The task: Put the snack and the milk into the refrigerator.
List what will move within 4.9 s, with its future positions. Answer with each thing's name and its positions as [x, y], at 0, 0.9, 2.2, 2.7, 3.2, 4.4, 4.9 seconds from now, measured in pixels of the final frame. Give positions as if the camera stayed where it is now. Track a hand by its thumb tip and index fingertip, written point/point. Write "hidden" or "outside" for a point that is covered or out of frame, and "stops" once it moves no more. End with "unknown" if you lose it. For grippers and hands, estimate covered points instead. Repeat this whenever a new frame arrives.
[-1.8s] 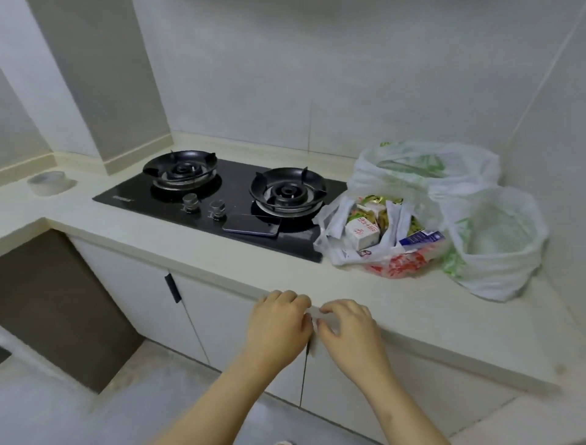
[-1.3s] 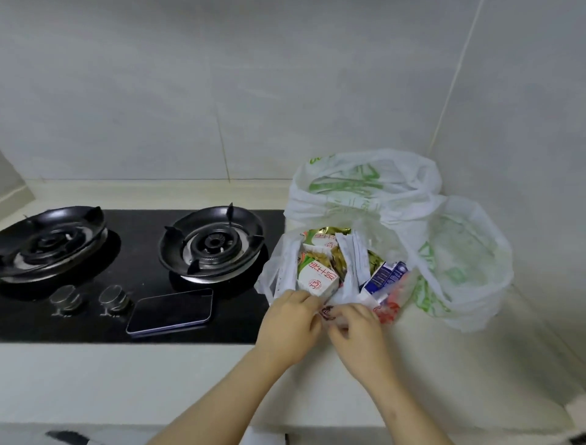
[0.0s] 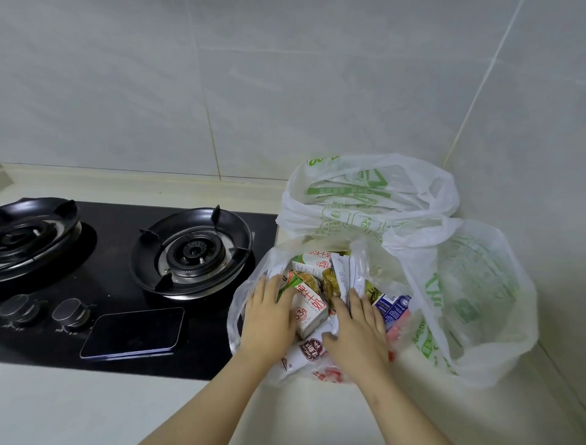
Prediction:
white snack stick packet with red logo: [274, 271] [283, 272] outside hidden hidden hidden hidden
white snack stick packet with red logo: [342, 275] [340, 267] [44, 405] hidden hidden hidden hidden
left hand: [288, 320]/[294, 305] [275, 305]/[283, 275] outside unknown
right hand: [323, 323]/[334, 283] [329, 294]/[339, 271] outside/[14, 421] unknown

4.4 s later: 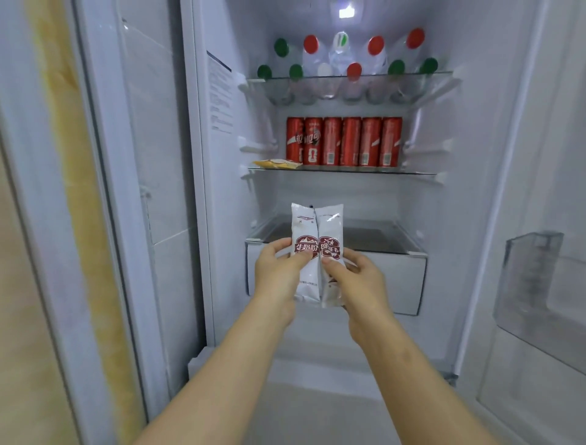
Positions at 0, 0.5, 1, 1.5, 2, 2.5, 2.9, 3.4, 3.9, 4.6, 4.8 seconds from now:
white snack stick packet with red logo: [306, 251] [305, 164] [303, 141] [309, 160] [312, 165] [311, 166] [308, 165] [308, 165] [308, 165] hidden hidden
white snack stick packet with red logo: [331, 252] [322, 162] [326, 137] [328, 152] [321, 162] [319, 163] [322, 164] [325, 166] [325, 166] hidden hidden
left hand: [313, 249]/[298, 237] [309, 169]/[304, 157] [299, 142]/[309, 125] [303, 150]/[317, 148] [309, 154]/[317, 157] [304, 159]/[306, 164] [306, 144]/[310, 132] [310, 215]/[312, 206] [365, 365]/[373, 353] unknown
right hand: [323, 257]/[331, 246] [321, 166]/[321, 160] [327, 139]/[336, 129] [330, 153]/[335, 150] [330, 159]/[328, 159] [323, 164]/[320, 172] [320, 146]/[322, 138] [328, 218]/[334, 210] [385, 369]/[395, 350] unknown

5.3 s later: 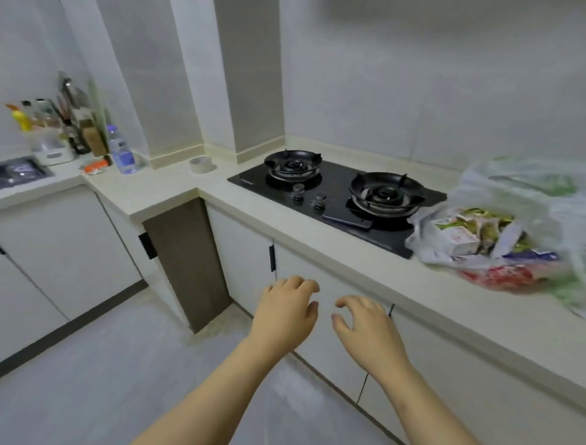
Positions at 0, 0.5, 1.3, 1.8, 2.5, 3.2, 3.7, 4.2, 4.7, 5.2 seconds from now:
white snack stick packet with red logo: [465, 261] [465, 261] [465, 261] [459, 259] [461, 219] [447, 232] [445, 234] [448, 228] [455, 198] [408, 178]
white snack stick packet with red logo: [506, 239] [506, 239] [506, 239] [506, 239] [510, 235] [493, 242] [493, 257] [487, 255] [489, 218] [432, 193]
left hand: [319, 295]/[320, 277] [410, 236]/[416, 231] [449, 249]/[447, 246] [454, 260]/[446, 250] [452, 226]/[447, 216] [454, 227]/[445, 231] [452, 226]/[446, 231] [451, 219]/[449, 221] [461, 182]/[460, 193] [405, 163]/[407, 174]
right hand: [333, 307]/[332, 294] [420, 250]/[421, 245] [482, 271]/[485, 257] [482, 252]/[487, 242] [501, 238]/[498, 239] [484, 253]/[473, 247] [492, 245]/[497, 244] [480, 243]/[501, 240] [490, 193]/[488, 190] [436, 167]/[429, 174]

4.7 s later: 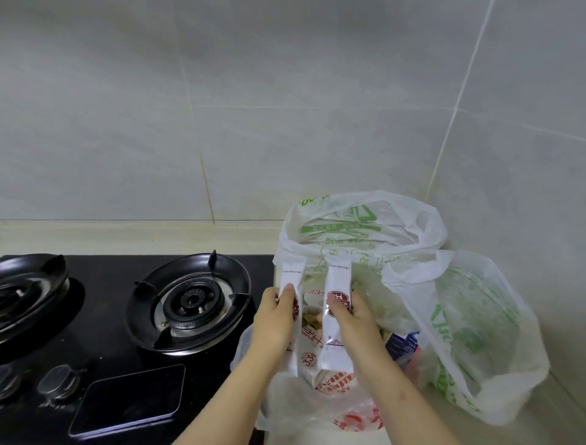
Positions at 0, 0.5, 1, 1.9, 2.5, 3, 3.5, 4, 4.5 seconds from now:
white snack stick packet with red logo: [290, 314] [209, 319] outside hidden hidden hidden hidden hidden hidden
white snack stick packet with red logo: [337, 312] [254, 306] outside hidden hidden hidden hidden hidden hidden
left hand: [288, 283]/[292, 298] [195, 286]/[204, 306] outside unknown
right hand: [329, 293]/[325, 289] [247, 279]/[241, 291] outside unknown

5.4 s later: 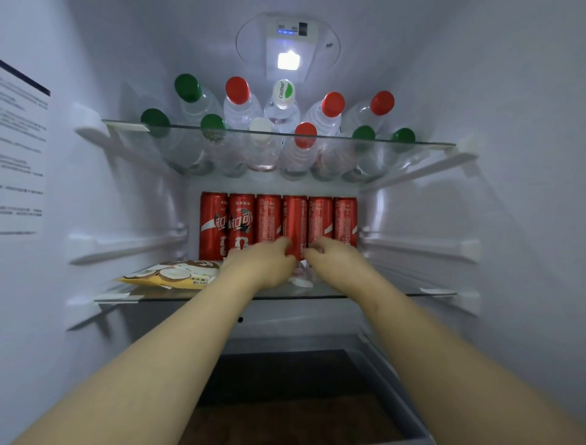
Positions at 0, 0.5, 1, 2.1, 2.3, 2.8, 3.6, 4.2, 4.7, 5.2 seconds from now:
white snack stick packet with red logo: [300, 277] [299, 282] [297, 289] hidden hidden hidden hidden hidden hidden hidden
white snack stick packet with red logo: [311, 267] [319, 276] [329, 289] hidden hidden hidden hidden hidden hidden hidden
left hand: [289, 255]/[289, 241] [324, 297]/[323, 280] outside unknown
right hand: [306, 248]/[304, 254] [350, 312]/[349, 278] outside unknown

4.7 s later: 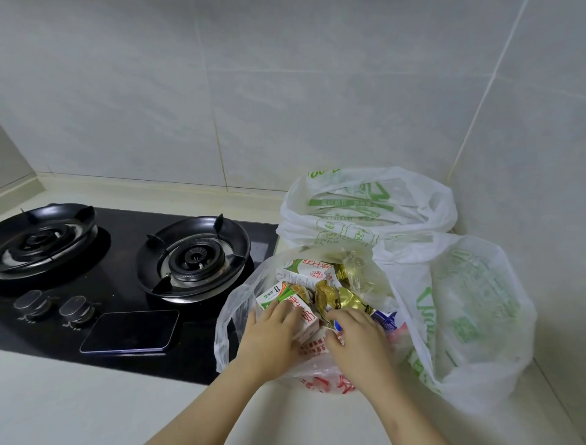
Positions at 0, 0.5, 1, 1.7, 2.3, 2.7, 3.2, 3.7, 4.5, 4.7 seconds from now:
white and green milk carton: [291, 308] [296, 315] [297, 313] [284, 317] [275, 306] [275, 302] [271, 300] [273, 300] stops
white and green milk carton: [309, 273] [309, 273] [309, 273] [314, 273] [303, 279] [312, 278] [305, 281] [306, 282] [312, 306] [309, 305]
left hand: [298, 334]/[300, 303] [304, 342]/[285, 286] [309, 349]/[303, 296] [287, 312]/[287, 270] [275, 297]/[266, 272] [274, 295]/[265, 269] [268, 291]/[255, 265] [272, 292]/[260, 267] [275, 301]/[267, 278] [274, 293]/[268, 268]
right hand: [328, 321]/[320, 302] [320, 319]/[315, 303] [320, 308]/[317, 292] [311, 291]/[307, 277] [304, 285]/[305, 268] [303, 301]/[302, 279] [318, 287]/[310, 273] [301, 293]/[319, 266] [294, 306]/[324, 293] [284, 311]/[319, 295]

